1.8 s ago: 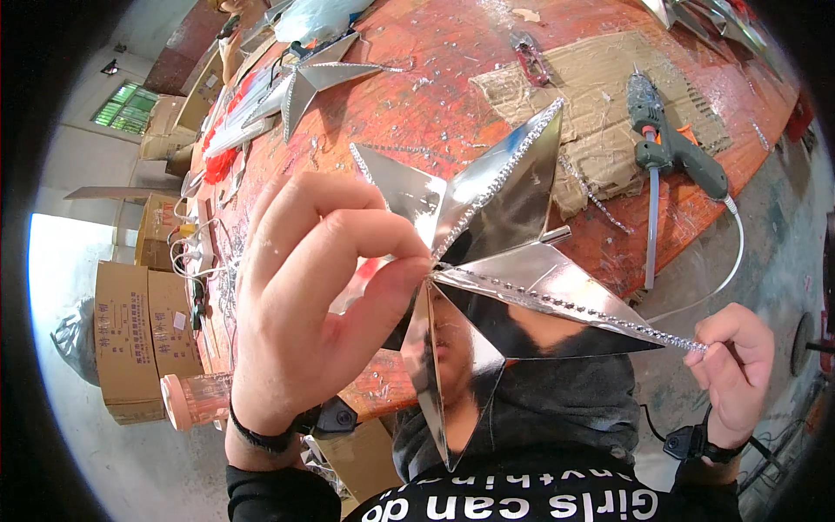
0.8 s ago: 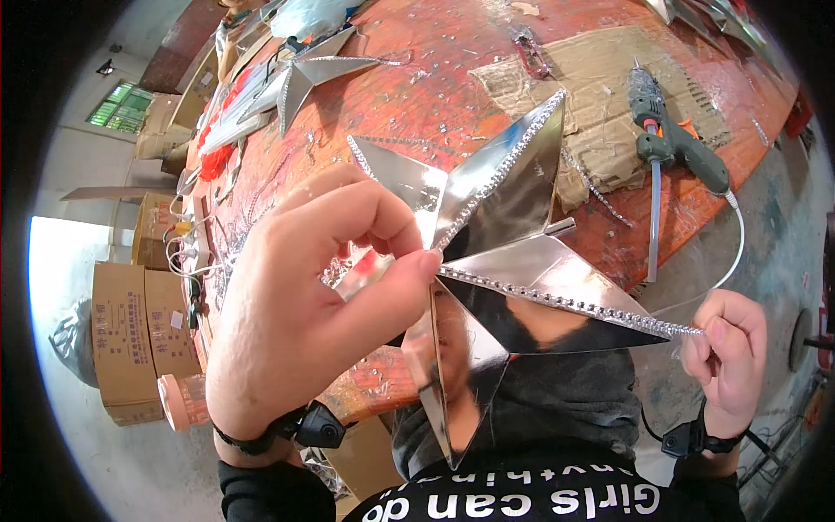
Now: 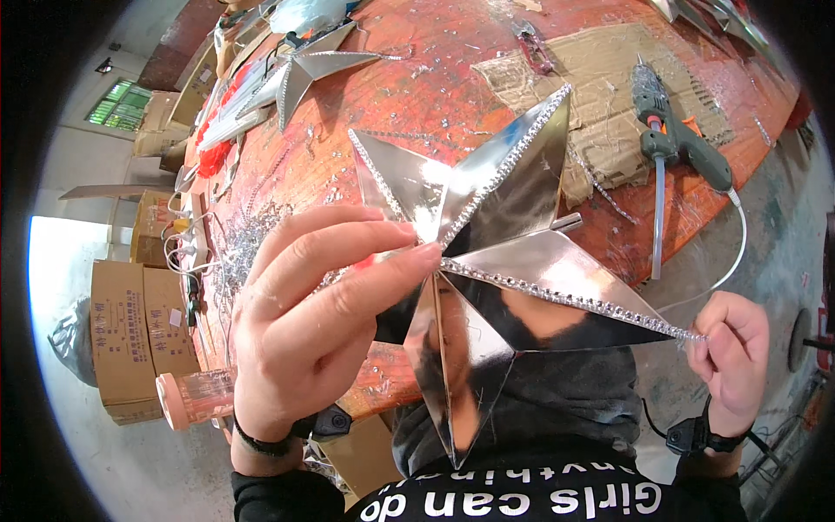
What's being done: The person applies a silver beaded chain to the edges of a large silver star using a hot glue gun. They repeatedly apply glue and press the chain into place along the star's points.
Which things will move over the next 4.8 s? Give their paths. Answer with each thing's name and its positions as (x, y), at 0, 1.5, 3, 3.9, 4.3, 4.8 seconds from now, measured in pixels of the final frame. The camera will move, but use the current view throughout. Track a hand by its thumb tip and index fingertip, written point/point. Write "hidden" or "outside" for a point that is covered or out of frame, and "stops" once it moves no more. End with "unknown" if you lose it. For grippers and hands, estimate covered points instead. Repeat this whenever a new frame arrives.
large silver star: (444, 260) (442, 258) (495, 252) stops
dark green hot glue gun: (671, 130) (671, 130) (767, 82) (654, 369) (657, 408) (628, 433)
silver beaded chain: (571, 300) (538, 305) (592, 264) stops
left hand: (361, 295)/(412, 254) (387, 278)/(423, 259) (274, 272)/(267, 229) (172, 296)/(186, 282) (156, 300)/(168, 276) (178, 284)/(184, 255)
right hand: (714, 330)/(707, 355) (654, 338)/(650, 341) (757, 136)/(761, 83) outside/(696, 285) (662, 415)/(694, 338) (643, 422)/(675, 362)

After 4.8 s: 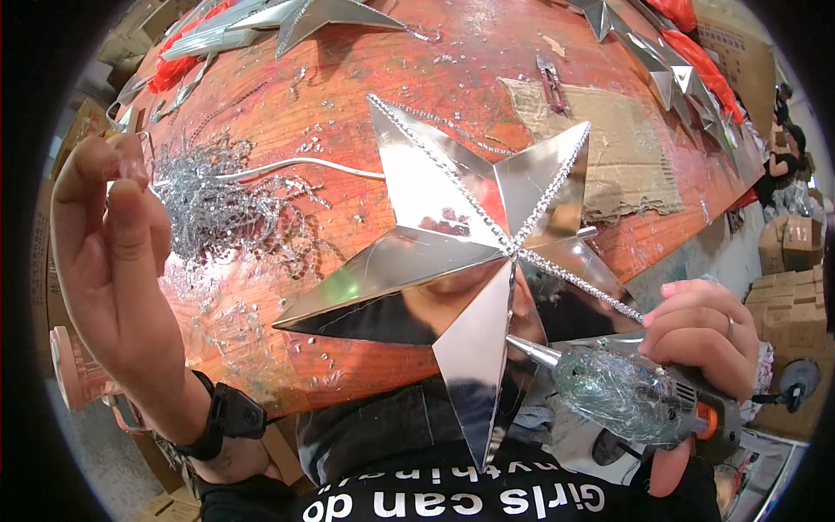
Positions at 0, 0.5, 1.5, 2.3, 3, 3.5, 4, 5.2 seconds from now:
large silver star: (514, 251) (514, 251) (514, 251) (514, 251) (522, 213) (529, 229) stops
dark green hot glue gun: (650, 402) (648, 429) (623, 478) (690, 245) (657, 223) stops
silver beaded chain: (583, 286) (583, 286) (583, 286) (583, 286) (585, 226) (604, 219) stops
left hand: (114, 183)/(135, 143) (90, 197)/(119, 216) (174, 174)/(173, 168) (213, 180)/(219, 159) (163, 183)/(188, 216) (239, 323)/(229, 300) (297, 229)/(288, 218) unknown
right hand: (641, 401)/(662, 356) (624, 498)/(670, 375) (638, 447)/(643, 420) (692, 282)/(688, 250) (612, 282)/(632, 218) (719, 299)/(729, 268) (731, 339)/(727, 312) unknown

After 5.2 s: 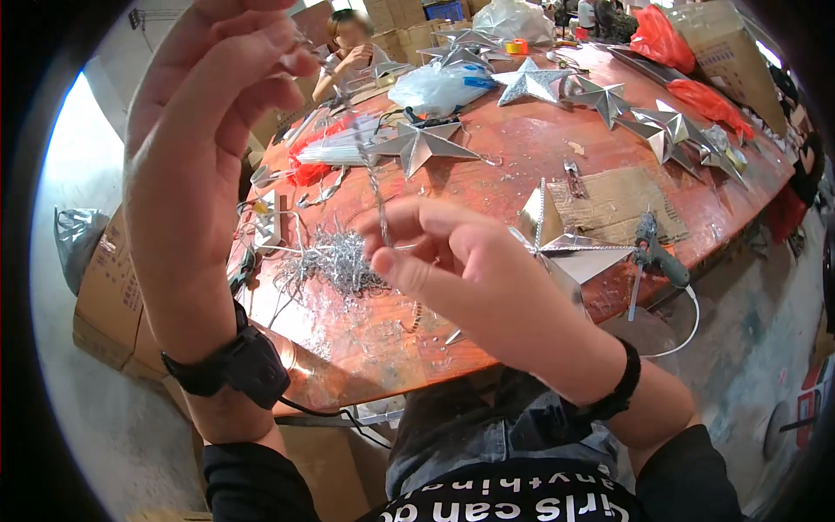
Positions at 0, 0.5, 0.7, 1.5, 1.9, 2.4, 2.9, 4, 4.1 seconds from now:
silver beaded chain: (370, 170) (556, 327) (578, 337) (593, 308) (596, 299) (593, 307) (588, 307) (581, 298) (580, 297)
left hand: (244, 44)/(264, 9) (476, 284)/(471, 265) (504, 310)/(498, 287) (534, 261)/(545, 239) (519, 252)/(533, 238) (506, 278)/(539, 258) stops
right hand: (387, 262)/(381, 246) (616, 378)/(605, 391) (645, 371)/(632, 387) (638, 373)/(643, 376) (647, 362)/(650, 366) (647, 369)/(649, 376) (646, 359)/(645, 376) (646, 347)/(627, 318) (640, 350)/(618, 321)

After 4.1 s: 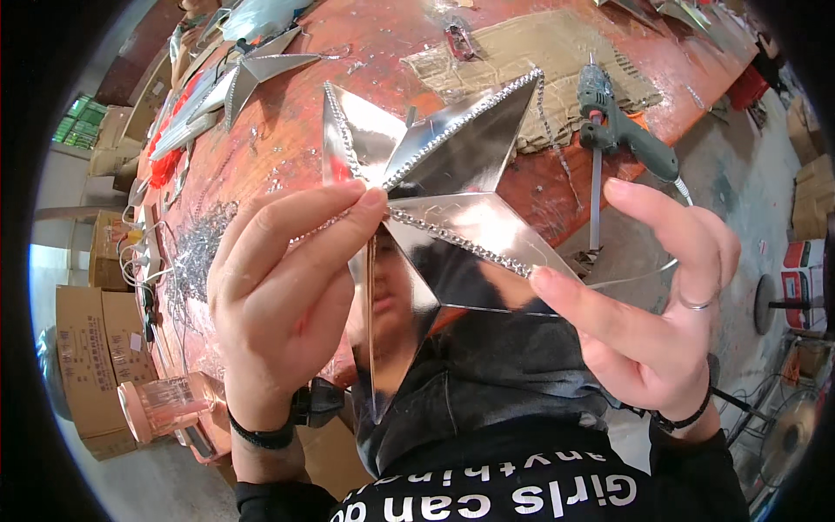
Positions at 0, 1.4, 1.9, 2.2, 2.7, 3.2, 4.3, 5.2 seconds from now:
dark green hot glue gun: (614, 125) (613, 123) (672, 100) (549, 294) (528, 290) (525, 379) (490, 462) (486, 502)
silver beaded chain: (485, 253) (503, 250) stops
left hand: (327, 257)/(370, 203) (249, 190)/(254, 124) (119, 289)/(124, 271) (137, 282)/(139, 270) (143, 280)/(143, 260) (144, 278)/(150, 261) (157, 265)/(157, 243) (165, 267)/(162, 256)
right hand: (617, 322)/(573, 281) (631, 158)/(633, 110) (705, 182)/(682, 104) (583, 479)/(613, 231) (574, 509)/(623, 240) (563, 418)/(600, 302) (558, 415)/(566, 391) (541, 480)/(566, 434)

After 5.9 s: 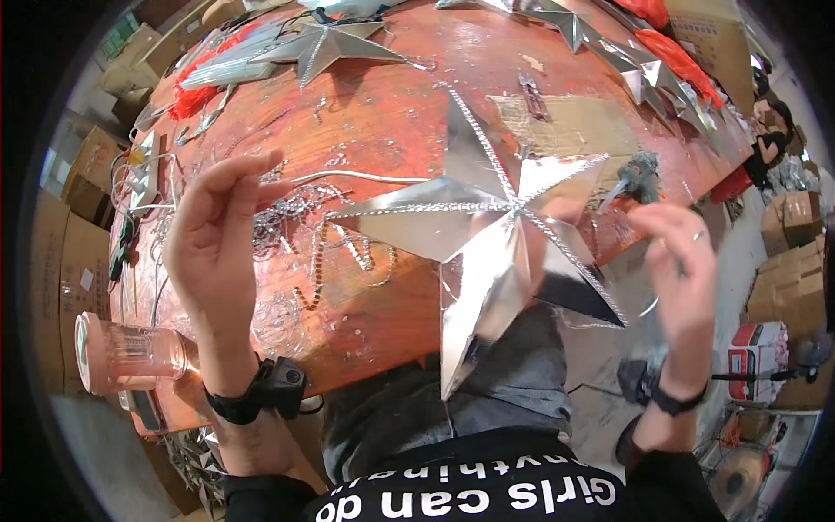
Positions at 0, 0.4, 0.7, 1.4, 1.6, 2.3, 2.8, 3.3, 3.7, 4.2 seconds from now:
large silver star: (515, 206) (529, 186) stops
silver beaded chain: (565, 177) (533, 136) (514, 132) stops
silver beaded chain: (574, 261) (587, 200) (583, 178) stops
silver beaded chain: hidden hidden hidden (349, 254) (358, 275) (346, 320) (341, 317) (342, 315) (343, 319) (366, 316)
left hand: (247, 179)/(260, 160) (262, 184)/(267, 156) (266, 184)/(271, 166) (276, 189)/(279, 201) (291, 187)/(294, 183) (286, 281)/(285, 282) (256, 294)/(257, 277) (256, 307)/(233, 274) (355, 321)/(334, 294) (271, 254)/(273, 210)
right hand: (633, 252)/(649, 207) (611, 234)/(622, 182) (656, 295)/(674, 260) (403, 348)/(392, 297) (427, 365)/(413, 341) (457, 413)/(455, 413) (453, 413)/(448, 411) (454, 410)/(450, 408) (455, 414)/(450, 412) (487, 401)/(483, 398)

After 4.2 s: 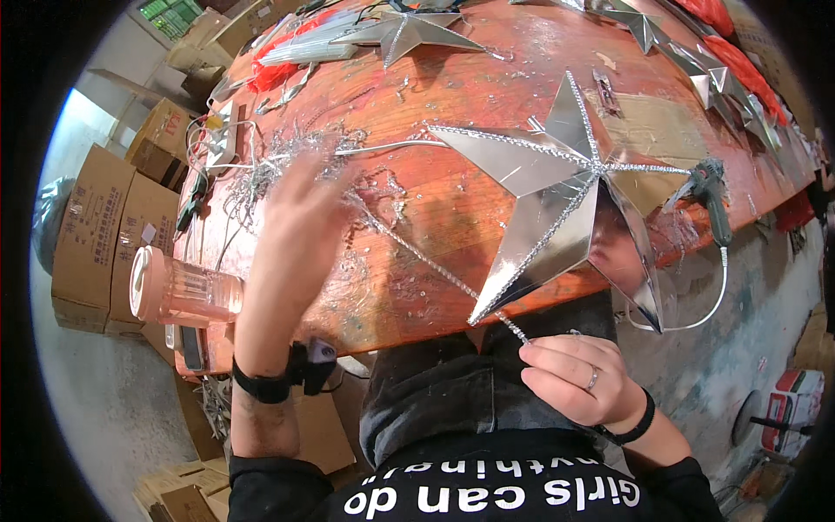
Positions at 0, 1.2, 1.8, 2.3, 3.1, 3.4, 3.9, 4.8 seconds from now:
silver beaded chain: (433, 265) (726, 385) (676, 320) (708, 281) (704, 232) (700, 229) (700, 225) (693, 238)
left hand: (349, 212)/(355, 172) (605, 402)/(628, 378) (550, 247)/(538, 239) (567, 233)/(553, 244) (567, 176)/(562, 176) (571, 166)/(568, 162) (580, 209)/(586, 182) (575, 206)/(589, 173)
right hand: (534, 382)/(531, 376) (617, 418)/(680, 354) (643, 410)/(656, 393) (686, 371)/(695, 370) (700, 350)/(691, 359) (696, 348)/(689, 358) (689, 345)/(683, 358) (682, 341)/(673, 363)

